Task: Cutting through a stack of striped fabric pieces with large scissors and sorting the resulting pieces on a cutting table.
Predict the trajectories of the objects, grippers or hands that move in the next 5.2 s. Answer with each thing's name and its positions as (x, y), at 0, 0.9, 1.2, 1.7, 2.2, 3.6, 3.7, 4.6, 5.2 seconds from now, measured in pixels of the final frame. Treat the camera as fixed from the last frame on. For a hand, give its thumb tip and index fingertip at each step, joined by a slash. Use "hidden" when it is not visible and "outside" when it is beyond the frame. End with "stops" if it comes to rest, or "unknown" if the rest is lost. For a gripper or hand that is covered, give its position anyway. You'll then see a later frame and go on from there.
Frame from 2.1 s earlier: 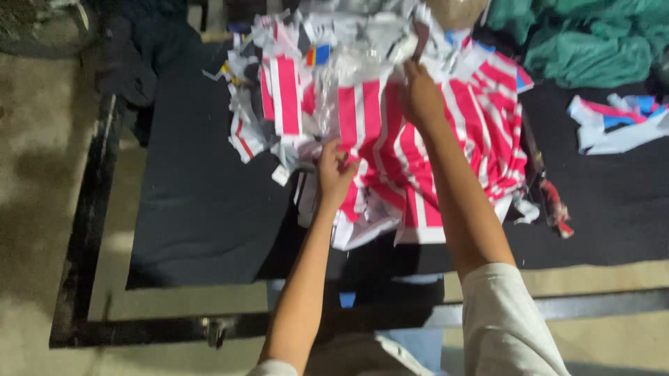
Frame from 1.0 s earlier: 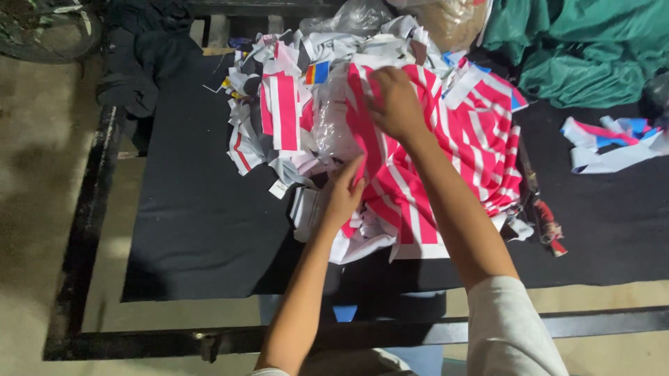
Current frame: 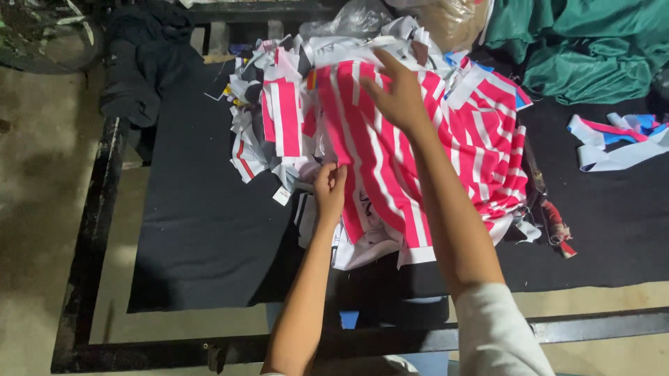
large scissors with wrapped handles: (539, 188) (538, 189) (537, 187) (541, 194) (540, 169) (398, 259) (392, 255) (372, 240) (369, 237)
left hand: (343, 168)/(341, 166) (350, 174)/(346, 187) (352, 176)/(348, 174) (353, 180)/(348, 178) (350, 178)/(347, 175) (347, 170)/(351, 169) (346, 170)/(350, 167) (338, 171)/(342, 163) (341, 170)/(343, 169)
right hand: (363, 78)/(379, 50) (529, 216)/(544, 205) (527, 215)/(542, 205) (518, 216)/(522, 226) (505, 209)/(509, 204) (427, 314)/(404, 303) (413, 305)/(397, 298) (382, 282)/(375, 281) (378, 280)/(369, 277)

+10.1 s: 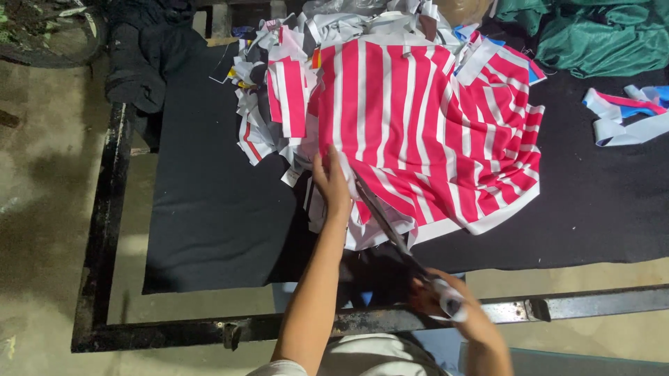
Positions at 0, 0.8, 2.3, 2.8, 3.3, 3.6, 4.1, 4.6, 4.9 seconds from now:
pink and white striped fabric: (430, 132) (422, 132) (460, 140) (464, 150) (466, 152) (465, 151) (472, 144) (432, 144) (419, 142)
large scissors with wrapped handles: (402, 245) (497, 130) (504, 139) stops
left hand: (330, 148)/(328, 146) (346, 143)/(334, 143) (413, 205)/(406, 203) (419, 195)/(410, 197) (411, 188)/(403, 189) (409, 186)/(401, 188) (399, 171)/(394, 179) (379, 168)/(384, 158) (352, 162)/(354, 155)
right hand: (435, 295)/(419, 280) (487, 161)/(500, 157) (413, 169)/(431, 148) (483, 153)/(469, 153) (483, 159)/(474, 160) (518, 154)/(510, 156) (549, 156)/(541, 148) (512, 12)/(497, 11) (350, 56)/(357, 49)

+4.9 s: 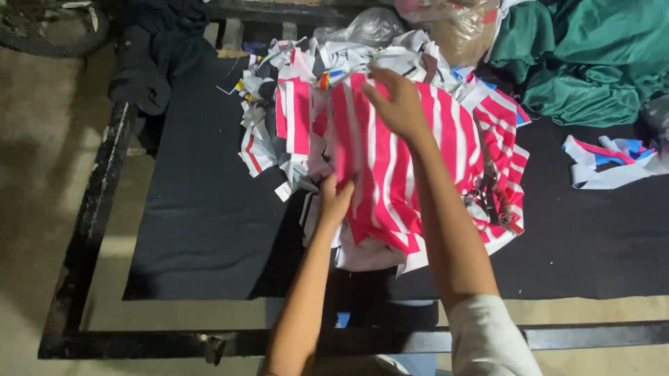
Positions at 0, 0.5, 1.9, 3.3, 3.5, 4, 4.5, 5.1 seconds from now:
pink and white striped fabric: (418, 167) (425, 162) (426, 165) (431, 165) stops
large scissors with wrapped handles: (490, 178) (492, 176) (506, 172) (383, 255) (381, 251) (379, 241) stops
left hand: (352, 180)/(354, 173) (351, 166)/(346, 168) (359, 170)/(355, 168) (355, 166)/(353, 159) (355, 166)/(355, 163) (354, 166)/(354, 161) (352, 166)/(349, 161) (354, 169)/(353, 165)
right hand: (363, 81)/(369, 75) (482, 200)/(499, 197) (499, 224)/(490, 199) (382, 298)/(374, 298) (376, 290)/(373, 293) (378, 278)/(370, 281) (394, 288)/(369, 282) (375, 281)/(372, 286)

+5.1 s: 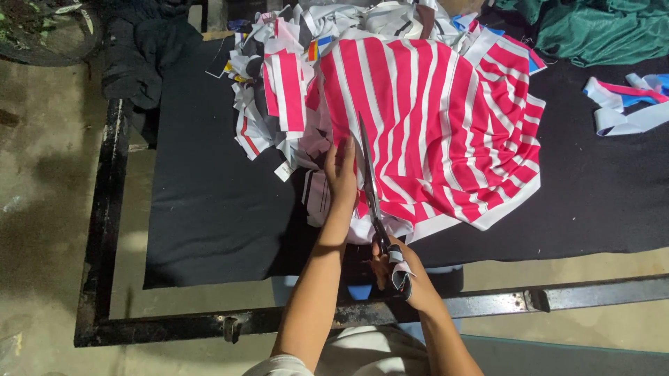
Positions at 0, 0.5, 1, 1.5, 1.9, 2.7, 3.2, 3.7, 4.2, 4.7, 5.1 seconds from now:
left hand: (349, 143)/(350, 140) (349, 143)/(337, 143) (348, 144)/(337, 144) (347, 144)/(336, 144) (347, 145)/(338, 140) (346, 145)/(341, 136) (346, 144)/(329, 140) (345, 145)/(335, 138) (344, 146)/(335, 138) (344, 147)/(329, 141) (344, 147)/(330, 142)
right hand: (379, 256)/(377, 261) (382, 256)/(376, 260) (383, 256)/(375, 262) (384, 259)/(379, 266) (377, 257)/(385, 267) stops

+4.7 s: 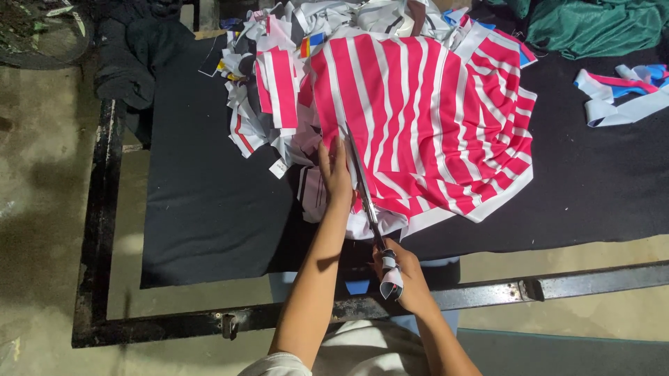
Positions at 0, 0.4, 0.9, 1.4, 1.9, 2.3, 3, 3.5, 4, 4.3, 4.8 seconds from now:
pink and white striped fabric: (423, 124) (423, 124) (423, 122) (419, 121) (419, 123) (420, 124) (412, 129) (415, 120) (442, 142) (434, 154) (437, 152)
large scissors with wrapped handles: (371, 215) (371, 215) (392, 234) (509, 120) (525, 121) (550, 128) (529, 104) (539, 120) (545, 127) stops
left hand: (338, 144)/(323, 138) (338, 143)/(324, 139) (339, 141)/(325, 137) (339, 138)/(341, 147) (346, 95)/(321, 75) (326, 90)/(325, 88) (314, 82)/(313, 73) (377, 97)/(376, 83) (417, 204)/(417, 168) (406, 203)/(388, 165) (369, 170)/(367, 170)
right hand: (375, 253)/(383, 266) (373, 251)/(381, 267) (430, 279)/(409, 259) (504, 145)/(513, 154) (530, 155)/(527, 139) (538, 157)/(539, 153) (526, 138)/(526, 134) (513, 146)/(524, 128) (406, 151)/(407, 142) (394, 176)/(406, 173) (415, 177)/(418, 156)

